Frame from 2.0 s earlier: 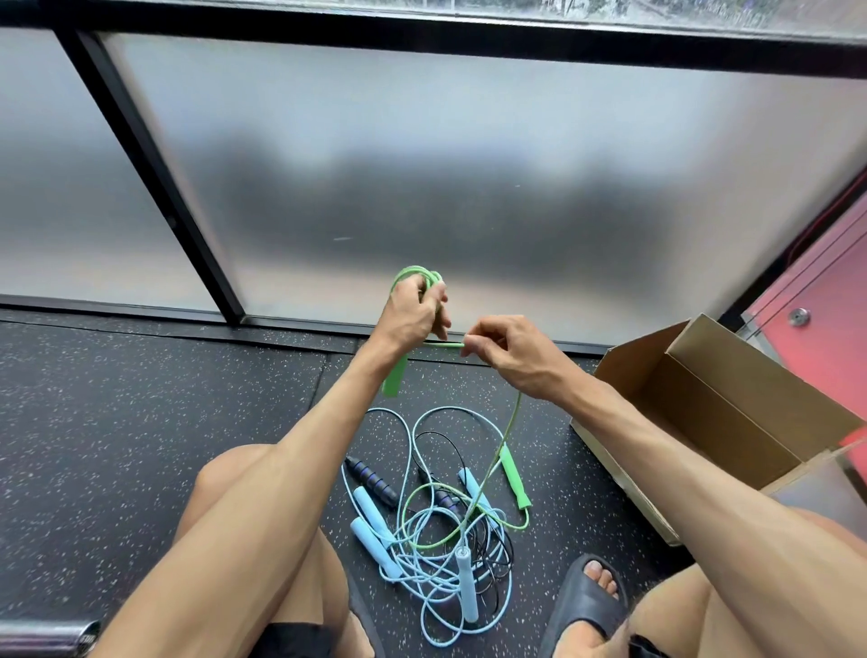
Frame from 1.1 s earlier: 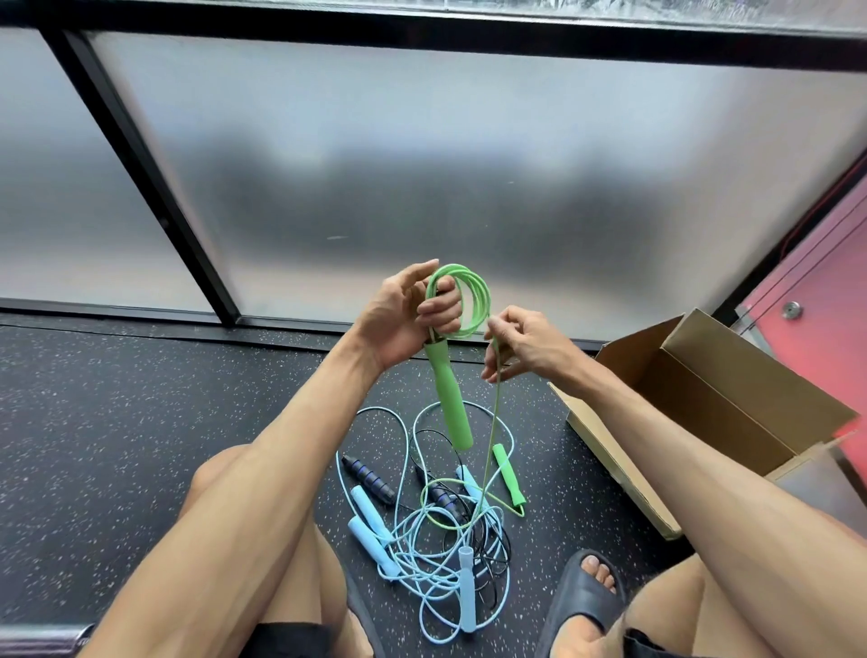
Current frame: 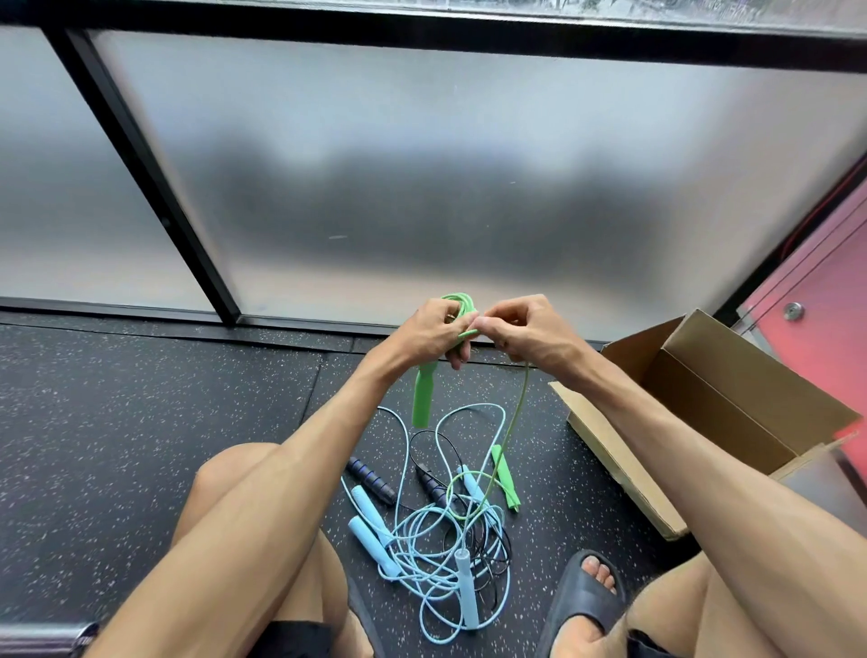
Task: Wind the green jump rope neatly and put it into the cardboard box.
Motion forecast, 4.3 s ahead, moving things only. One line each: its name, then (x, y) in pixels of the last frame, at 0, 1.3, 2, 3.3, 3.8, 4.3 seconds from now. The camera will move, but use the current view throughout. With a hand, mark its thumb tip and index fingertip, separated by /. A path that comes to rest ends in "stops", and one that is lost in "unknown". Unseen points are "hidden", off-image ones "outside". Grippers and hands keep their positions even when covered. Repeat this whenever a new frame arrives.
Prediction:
green jump rope: (450, 332) (428, 311) (412, 303) (437, 314) (431, 303) (465, 370)
left hand: (476, 314)/(470, 335) (403, 252)/(419, 263) (421, 268)/(434, 282) (413, 256)/(432, 266) (451, 285)/(451, 300) (494, 322)/(474, 361)
right hand: (474, 319)/(470, 336) (468, 358)/(477, 361) (459, 350)/(463, 363) (486, 381)/(492, 393) (459, 352)/(462, 371) (501, 307)/(502, 322)

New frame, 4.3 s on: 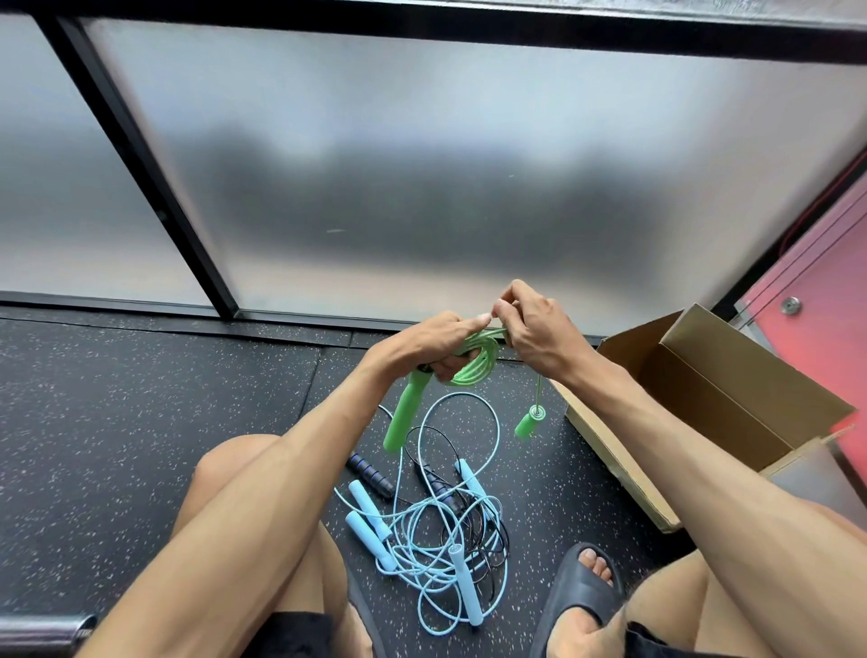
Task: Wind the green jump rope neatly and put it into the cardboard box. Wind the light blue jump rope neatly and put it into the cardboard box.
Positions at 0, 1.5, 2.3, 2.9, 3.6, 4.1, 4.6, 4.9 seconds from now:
green jump rope: (463, 364) (445, 329) (502, 384) (643, 391) (651, 399) (639, 403) stops
left hand: (493, 315)/(473, 354) (472, 329)/(453, 339) (517, 349)/(511, 373) (651, 359)/(650, 377) (637, 376)/(635, 382) (628, 399)/(622, 396) (620, 384)/(620, 390) (515, 403)/(521, 404)
right hand: (499, 300)/(500, 316) (481, 380)/(478, 361) (515, 369)/(514, 341) (657, 379)/(649, 378) (667, 399)/(664, 395) (651, 401)/(655, 403) (656, 397)/(646, 394) (557, 408)/(547, 412)

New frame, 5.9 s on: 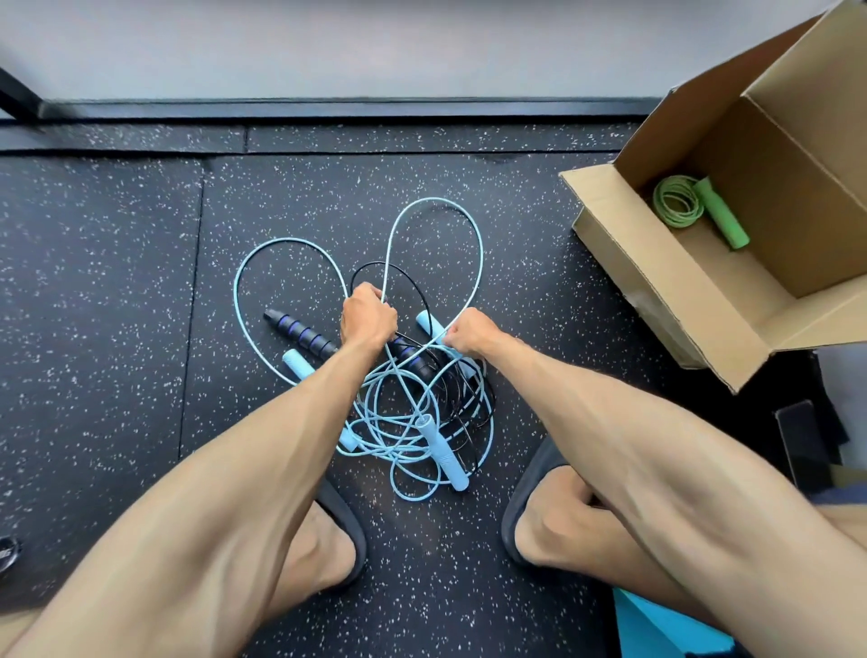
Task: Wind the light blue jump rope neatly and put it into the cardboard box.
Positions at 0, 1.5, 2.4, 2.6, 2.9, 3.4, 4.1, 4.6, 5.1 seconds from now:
light blue jump rope: (406, 346) (476, 84) outside outside outside (392, 28) outside outside outside
left hand: (379, 314)/(388, 304) (396, 56)/(405, 111) outside outside outside outside outside unknown
right hand: (454, 340)/(457, 345) (538, 43)/(550, 7) outside outside outside outside unknown

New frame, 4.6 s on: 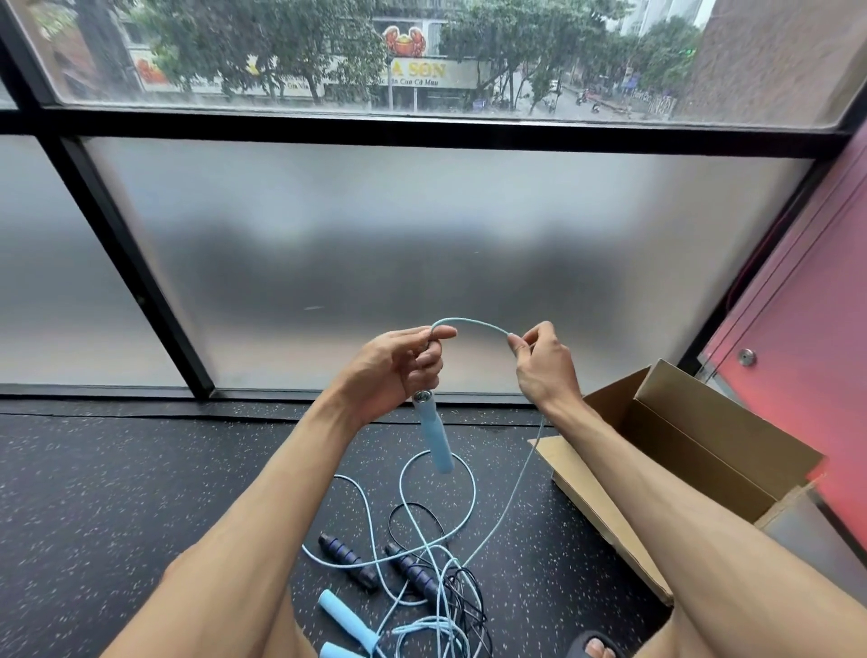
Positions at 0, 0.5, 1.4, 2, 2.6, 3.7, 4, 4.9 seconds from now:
light blue jump rope: (433, 373) (397, 357) (432, 391) (434, 374) (409, 361) (420, 388) (440, 394) (406, 365)
left hand: (434, 335)/(454, 337) (382, 307)/(398, 309) (451, 349)/(459, 387) (427, 324)/(446, 334) (395, 305)/(414, 312) (442, 351)/(442, 373) (454, 352)/(458, 388) (385, 313)/(406, 317)
right hand: (513, 336)/(525, 347) (456, 410)/(462, 415) (472, 344)/(479, 354) (457, 420)/(454, 423) (441, 386)/(448, 400) (459, 355)/(459, 370) (473, 342)/(485, 354) (460, 438)/(469, 450)

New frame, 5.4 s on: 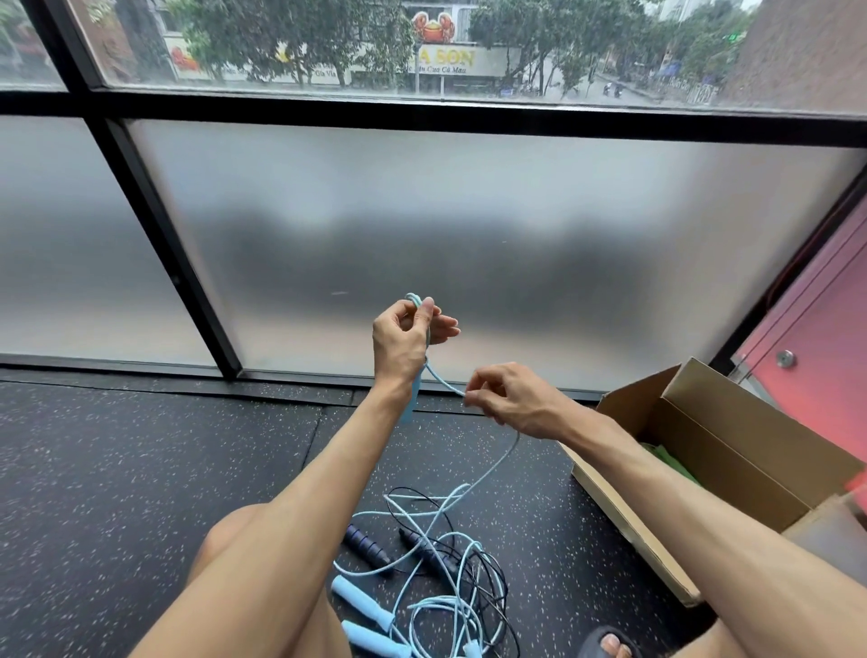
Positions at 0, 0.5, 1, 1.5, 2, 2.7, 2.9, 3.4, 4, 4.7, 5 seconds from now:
light blue jump rope: (423, 350) (451, 377) (467, 382) (469, 367) (432, 343) (436, 342) (416, 342) (430, 348) (472, 382) (449, 345) (427, 340)
left hand: (429, 301)/(437, 319) (483, 340)/(483, 371) (478, 335)/(461, 358) (465, 321)/(443, 343) (408, 297)/(420, 316) (410, 299)/(425, 306) (394, 298)/(410, 306) (439, 322)/(441, 339) (488, 332)/(466, 365) (435, 303)/(448, 308) (419, 298)/(427, 305)
right hand: (466, 393)/(470, 405) (492, 342)/(496, 350) (500, 338)/(503, 359) (469, 411)/(463, 396) (493, 362)/(498, 376) (485, 396)/(488, 404) (482, 419)/(488, 422) (480, 357)/(481, 374) (503, 332)/(512, 349) (473, 423)/(480, 428) (479, 386)/(490, 396)

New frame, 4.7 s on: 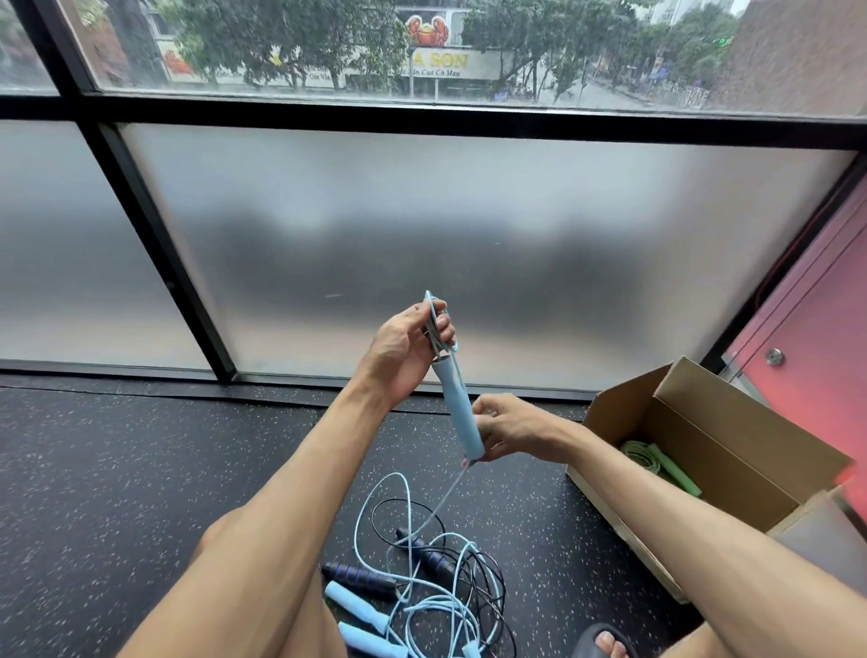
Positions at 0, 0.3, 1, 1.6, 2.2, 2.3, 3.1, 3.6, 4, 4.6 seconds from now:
light blue jump rope: (442, 346) (421, 341) (456, 365) (423, 350) (418, 343) (421, 344) (456, 389) (462, 356) (457, 363) (403, 328)
left hand: (427, 304)/(441, 309) (412, 300)/(420, 307) (469, 337)/(476, 352) (412, 317)/(414, 323) (397, 304)/(411, 309) (404, 303)/(417, 310) (482, 342)/(466, 380) (452, 308)/(443, 335) (451, 321)/(432, 341) (370, 293)/(383, 308)
right hand: (467, 423)/(473, 427) (472, 386)/(483, 396) (483, 334)/(489, 350) (497, 366)/(502, 363) (484, 391)/(484, 403) (477, 393)/(475, 408) (484, 358)/(496, 358) (476, 412)/(474, 414) (458, 440)/(454, 431) (472, 398)/(474, 402)

